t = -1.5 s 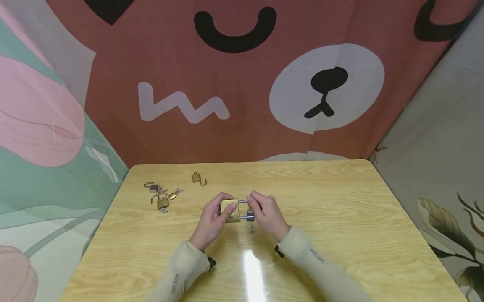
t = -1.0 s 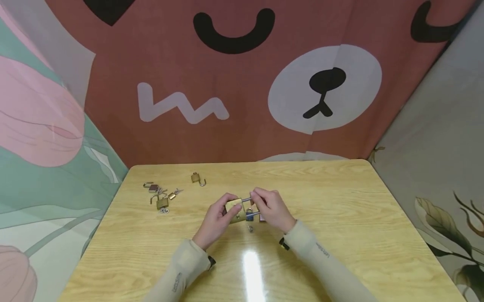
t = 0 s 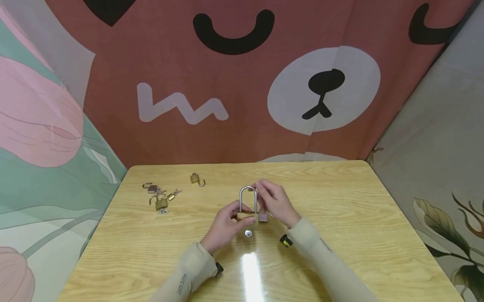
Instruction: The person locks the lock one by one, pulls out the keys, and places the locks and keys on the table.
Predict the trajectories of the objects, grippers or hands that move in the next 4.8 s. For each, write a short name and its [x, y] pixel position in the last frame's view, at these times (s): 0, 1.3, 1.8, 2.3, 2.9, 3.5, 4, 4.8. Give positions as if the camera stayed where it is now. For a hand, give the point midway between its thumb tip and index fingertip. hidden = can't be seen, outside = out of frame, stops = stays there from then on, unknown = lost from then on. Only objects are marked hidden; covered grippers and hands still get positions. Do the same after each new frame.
large long-shackle brass padlock: [247, 210] [238, 205] [235, 202] [232, 201] [223, 197] [225, 198] stops
large padlock's silver key: [248, 233] hidden [253, 207] [253, 204] [260, 198] [264, 195] [266, 198] [265, 200]
left hand: [255, 217] [245, 206] [242, 201] [238, 199] [229, 195] [232, 195] stops
right hand: [255, 188] [251, 204] [253, 207] [258, 206] [264, 200] [266, 195] [267, 198] [268, 201]

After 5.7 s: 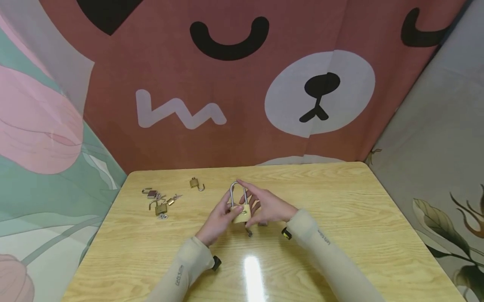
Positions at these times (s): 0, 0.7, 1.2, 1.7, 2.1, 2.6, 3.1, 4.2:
large long-shackle brass padlock: [240, 206] [246, 192] [248, 195] [249, 197] [249, 199] [248, 200] [248, 200] [246, 191]
left hand: [240, 195] [243, 194] [246, 199] [243, 206] [245, 206] [246, 206] [246, 205] [171, 207]
right hand: [242, 201] [250, 197] [251, 202] [252, 206] [253, 209] [253, 208] [253, 205] [202, 210]

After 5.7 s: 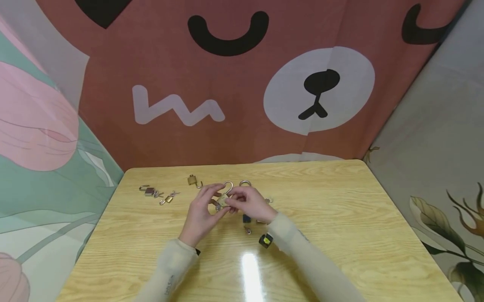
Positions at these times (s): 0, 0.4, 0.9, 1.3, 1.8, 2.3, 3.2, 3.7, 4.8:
medium brass padlock: [224, 199] [234, 195] [234, 196] [235, 195] [237, 195] [237, 199] [239, 201] stops
medium padlock's silver keys: [218, 208] [228, 210] [230, 210] [234, 208] hidden hidden hidden hidden hidden
right hand: [226, 202] [236, 197] [234, 202] [235, 196] [237, 197] [238, 200] [238, 200] [242, 194] [244, 197]

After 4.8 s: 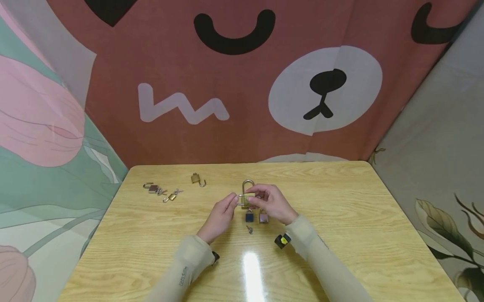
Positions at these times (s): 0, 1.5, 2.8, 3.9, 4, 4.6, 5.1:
medium padlock's silver keys: hidden [253, 197] [276, 190] [285, 196] [285, 196] [284, 198] hidden
left hand: [239, 203] [243, 197] [245, 196] [246, 200] [246, 200] [248, 200] [253, 202]
right hand: [247, 196] [252, 194] [275, 187] [286, 192] [287, 193] [280, 190] [252, 203]

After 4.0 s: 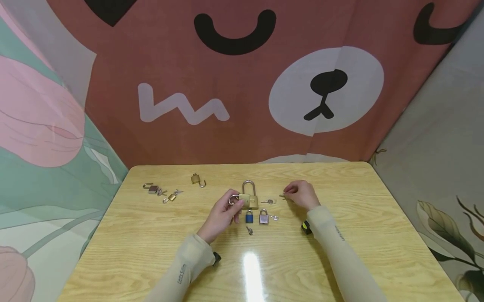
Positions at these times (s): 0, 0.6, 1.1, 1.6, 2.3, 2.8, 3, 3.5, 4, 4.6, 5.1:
medium brass padlock: [241, 200] [244, 200] [249, 203] [253, 204] [265, 187] [273, 185] [274, 186] [276, 189] stops
left hand: [246, 201] [248, 201] [253, 203] [256, 205] [261, 196] [271, 196] [274, 198] [277, 200] [277, 201] [242, 191] [178, 191]
right hand: [287, 194] [281, 191] [251, 204] [252, 205] [264, 187] [271, 187] [274, 188] [277, 192] [277, 192] [265, 187] [233, 194]

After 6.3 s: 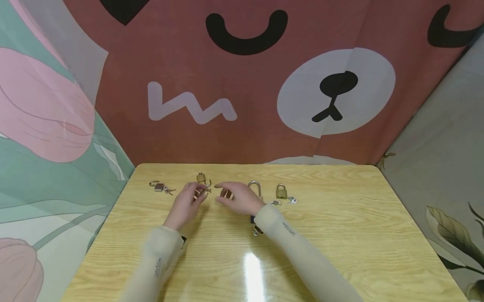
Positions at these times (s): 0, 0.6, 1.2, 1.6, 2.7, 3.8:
small brass padlock with keys: [200, 192] [234, 198] [252, 197] stops
left hand: [208, 192] [238, 199] [246, 198] [246, 201] [248, 207] [252, 205]
right hand: [217, 193] [236, 195] [248, 198] [250, 199] [249, 202] [255, 201]

